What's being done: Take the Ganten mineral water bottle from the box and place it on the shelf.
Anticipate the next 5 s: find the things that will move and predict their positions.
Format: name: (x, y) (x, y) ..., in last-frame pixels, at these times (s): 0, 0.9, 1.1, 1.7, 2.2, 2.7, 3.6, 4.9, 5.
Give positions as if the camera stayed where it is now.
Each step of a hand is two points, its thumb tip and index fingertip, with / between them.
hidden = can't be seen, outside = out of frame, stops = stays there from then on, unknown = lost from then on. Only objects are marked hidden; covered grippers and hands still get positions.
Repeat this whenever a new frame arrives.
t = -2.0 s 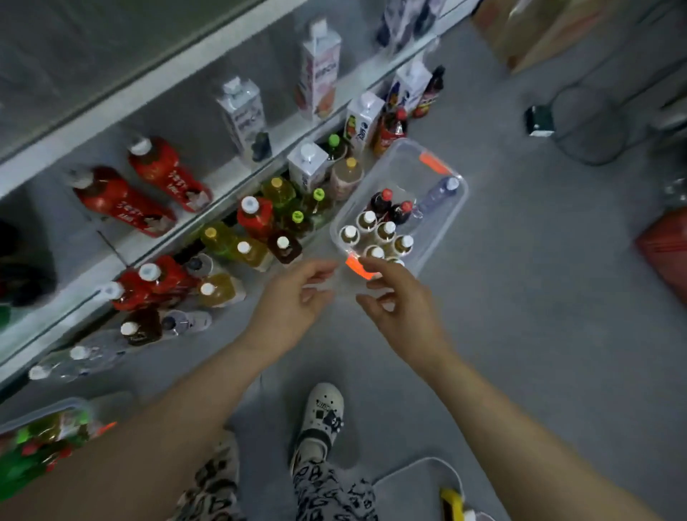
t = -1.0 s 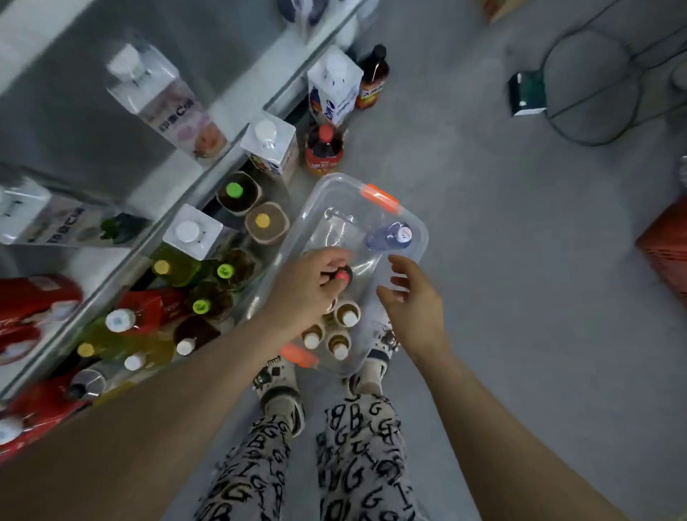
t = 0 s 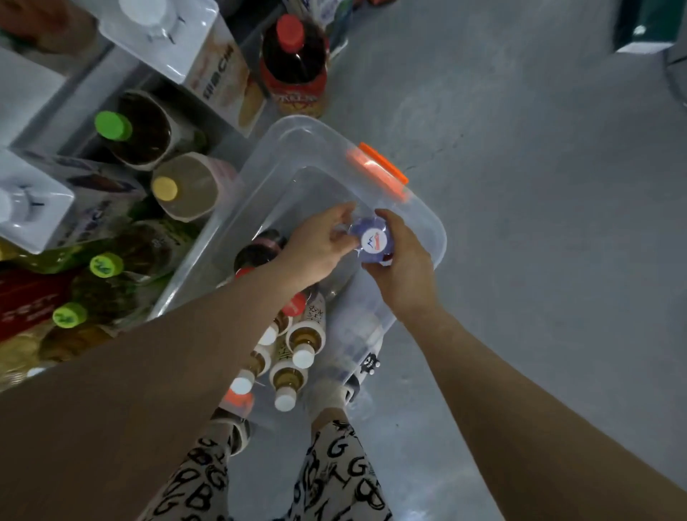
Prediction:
purple Ganten water bottle: (370, 240) (347, 255) (288, 309) outside outside outside hidden hidden hidden
left hand: (360, 237)/(353, 213) (363, 332)/(335, 220) (301, 394)/(279, 239) outside outside outside unknown
right hand: (362, 260)/(370, 221) (320, 198)/(349, 180) (252, 231)/(281, 242) outside/(63, 507) outside outside unknown

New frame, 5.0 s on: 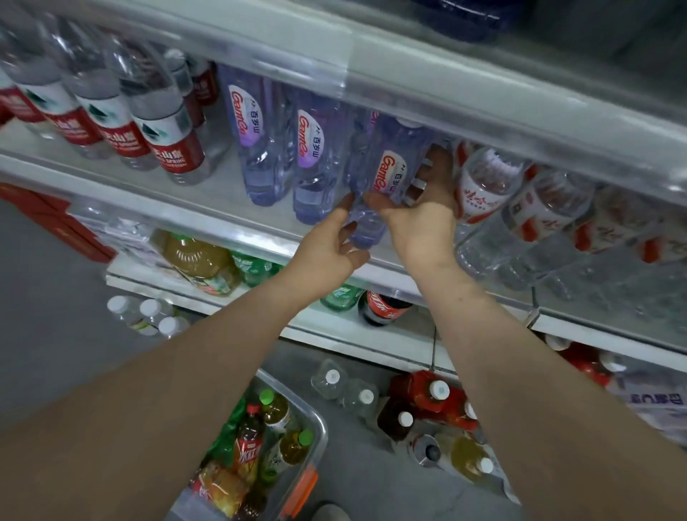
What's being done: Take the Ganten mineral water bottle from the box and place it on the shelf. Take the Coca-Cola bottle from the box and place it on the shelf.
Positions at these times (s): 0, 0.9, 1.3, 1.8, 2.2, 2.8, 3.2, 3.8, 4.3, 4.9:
left hand: (364, 254)/(362, 199) (360, 254)/(345, 189) (359, 254)/(347, 188) (388, 327)/(391, 265) (531, 489)/(549, 426) outside outside outside outside outside
right hand: (365, 195)/(413, 153) (362, 208)/(391, 184) (364, 206)/(393, 180) (407, 324)/(422, 284) (551, 489)/(568, 445) outside outside outside outside outside

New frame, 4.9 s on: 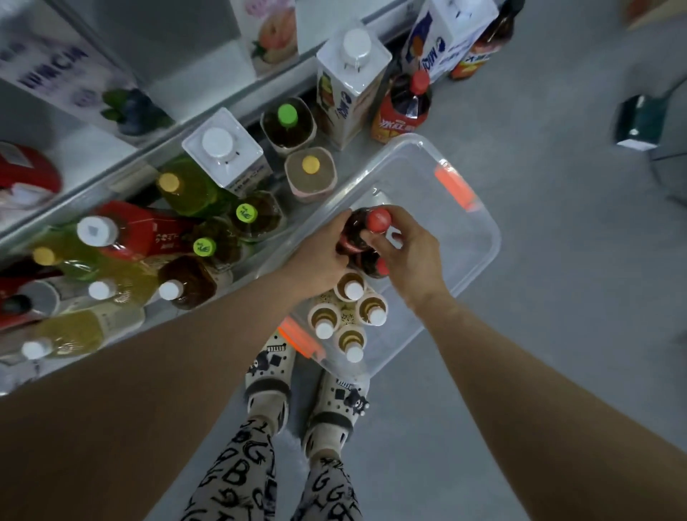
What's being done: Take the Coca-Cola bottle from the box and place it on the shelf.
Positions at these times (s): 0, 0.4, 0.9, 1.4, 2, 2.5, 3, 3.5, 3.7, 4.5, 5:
Coca-Cola bottle: (361, 231) (397, 253) hidden hidden hidden hidden hidden hidden hidden hidden hidden
left hand: (348, 256)/(361, 218) (365, 302)/(371, 213) unknown
right hand: (365, 230)/(369, 215) (444, 185)/(449, 169) unknown

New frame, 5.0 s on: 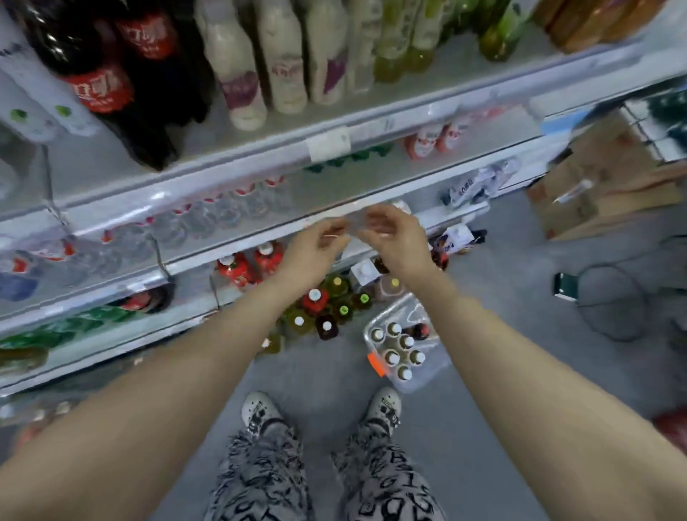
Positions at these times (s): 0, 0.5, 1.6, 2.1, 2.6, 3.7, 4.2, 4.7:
Coca-Cola bottle: (420, 332) (420, 332) (424, 330) (427, 323) (447, 316) (427, 332) (296, 313) (218, 252)
left hand: (346, 238)/(349, 224) (431, 301)/(432, 290) (418, 327)/(423, 319) (415, 328)/(423, 320) (434, 331)/(438, 312) (437, 353)/(418, 310) (301, 332)/(285, 270) (235, 271)/(209, 209)
right hand: (358, 233)/(364, 216) (453, 316)/(451, 301) (416, 336)/(427, 326) (422, 323)/(431, 319) (448, 309)/(451, 309) (433, 290)/(424, 300) (306, 292)/(308, 272) (224, 245)/(240, 205)

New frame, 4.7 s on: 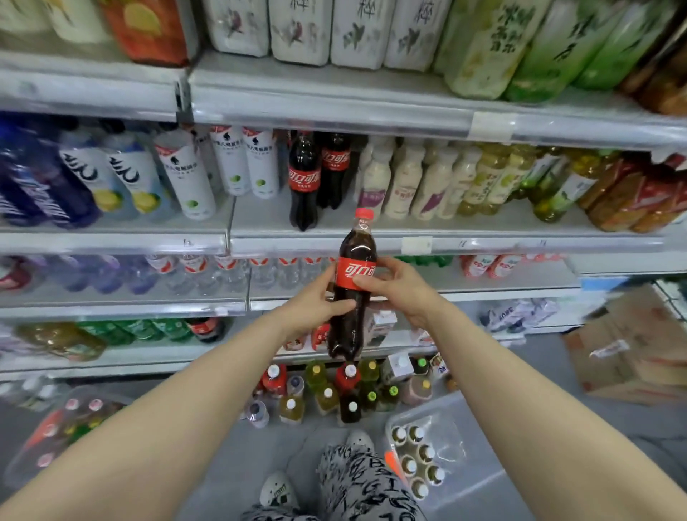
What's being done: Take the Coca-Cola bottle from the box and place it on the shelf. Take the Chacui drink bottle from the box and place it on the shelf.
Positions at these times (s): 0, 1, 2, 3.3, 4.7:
Coca-Cola bottle: (353, 285) (349, 180) (341, 179) (345, 187) (345, 187)
left hand: (356, 301)/(347, 258) (351, 217)/(332, 178) (345, 226)/(330, 191) (462, 358)/(465, 338) (415, 436)/(418, 418)
right hand: (354, 282)/(364, 262) (342, 183)/(355, 165) (334, 192)/(348, 168) (475, 362)/(476, 342) (422, 435)/(424, 424)

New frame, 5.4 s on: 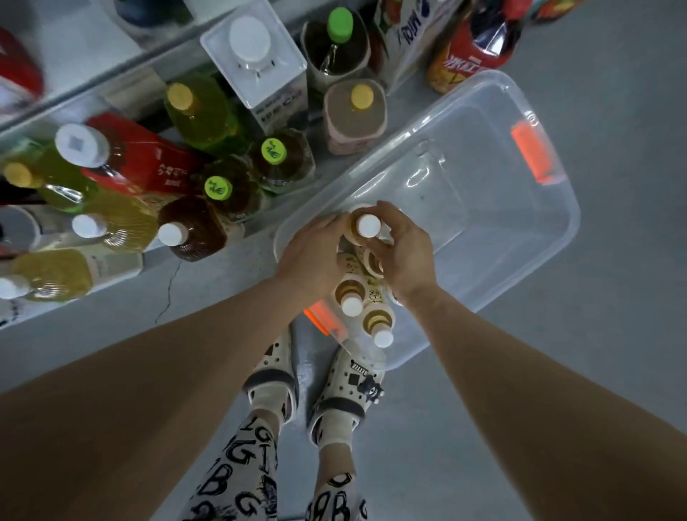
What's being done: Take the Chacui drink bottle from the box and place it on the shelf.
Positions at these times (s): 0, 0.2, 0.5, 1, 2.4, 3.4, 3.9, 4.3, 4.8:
white-label Chacui tea bottle: (363, 227) (375, 213) (407, 213) hidden hidden hidden hidden hidden hidden
left hand: (347, 252)/(353, 213) (354, 245)/(358, 193) (386, 263)/(383, 183) unknown
right hand: (360, 230)/(365, 210) (375, 214)/(384, 197) (430, 189)/(438, 183) unknown

